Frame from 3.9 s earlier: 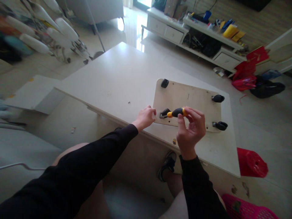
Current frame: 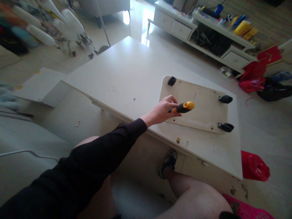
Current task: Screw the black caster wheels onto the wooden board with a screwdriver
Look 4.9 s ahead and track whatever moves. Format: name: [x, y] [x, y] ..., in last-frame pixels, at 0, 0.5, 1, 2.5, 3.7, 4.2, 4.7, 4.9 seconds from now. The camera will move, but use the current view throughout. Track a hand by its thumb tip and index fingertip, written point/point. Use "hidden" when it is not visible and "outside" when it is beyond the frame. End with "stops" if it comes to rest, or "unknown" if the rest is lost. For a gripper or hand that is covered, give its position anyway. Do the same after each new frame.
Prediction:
yellow and black screwdriver: [182, 108] [181, 108] [182, 110] [185, 110] stops
left hand: [181, 115]/[182, 112] [181, 115]/[182, 111] [182, 117]/[182, 113] [163, 115]/[166, 116] stops

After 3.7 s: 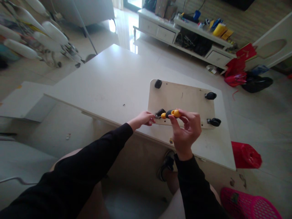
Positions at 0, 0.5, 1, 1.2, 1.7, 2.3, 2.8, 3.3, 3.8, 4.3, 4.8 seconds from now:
right hand: [171, 117]/[177, 111] [172, 116]/[180, 109] [173, 117]/[179, 109] [169, 117]/[177, 110] [172, 117]/[178, 109] [169, 117]/[178, 110] [169, 117]/[181, 110] [170, 117]/[179, 107] [170, 119]/[179, 107] [166, 115]/[184, 111] [172, 117]/[182, 108]

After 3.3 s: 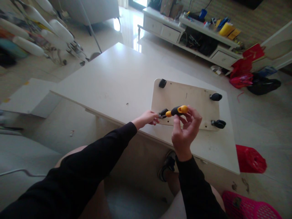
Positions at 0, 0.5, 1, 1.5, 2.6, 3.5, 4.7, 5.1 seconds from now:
yellow and black screwdriver: [175, 111] [175, 113] [178, 116] [178, 113] [183, 114] [193, 115] [195, 112] [193, 110]
small metal screw: hidden hidden hidden hidden [160, 116] [160, 112] [127, 104] hidden
left hand: [159, 117]/[159, 120] [159, 118]/[159, 120] [158, 117]/[159, 120] [159, 118]/[160, 120] [157, 121]/[160, 119] [159, 119]/[161, 119] [126, 100]/[126, 103] [128, 97]/[130, 97]
right hand: [175, 117]/[185, 107] [175, 119]/[185, 108] [171, 116]/[190, 112] [177, 118]/[188, 108] [183, 119]/[199, 111] [195, 120]/[216, 116] [197, 115]/[214, 112] [192, 115]/[208, 111]

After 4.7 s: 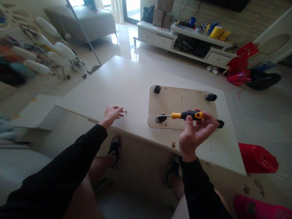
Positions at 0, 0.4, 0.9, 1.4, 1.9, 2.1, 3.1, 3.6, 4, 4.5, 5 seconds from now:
yellow and black screwdriver: [185, 115] [183, 114] [187, 114] [174, 114] [171, 113] [167, 112] [163, 110] stops
left hand: [124, 108]/[124, 111] [126, 105]/[127, 105] [132, 109]/[134, 110] [141, 110]/[143, 111] [153, 125]/[156, 124] [158, 133]/[161, 130] [161, 143]/[162, 144] unknown
right hand: [187, 118]/[202, 114] [183, 118]/[196, 114] [187, 117]/[199, 113] [176, 117]/[188, 111] [171, 118]/[182, 109] [167, 117]/[175, 107] [164, 115]/[168, 106] [159, 115]/[162, 108] [160, 116]/[166, 108] stops

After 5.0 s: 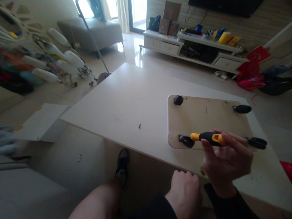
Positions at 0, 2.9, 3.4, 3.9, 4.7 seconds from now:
left hand: [200, 193]/[196, 189] [198, 189]/[197, 187] [201, 190]/[198, 188] [193, 187]/[195, 188] [199, 201]/[198, 198]

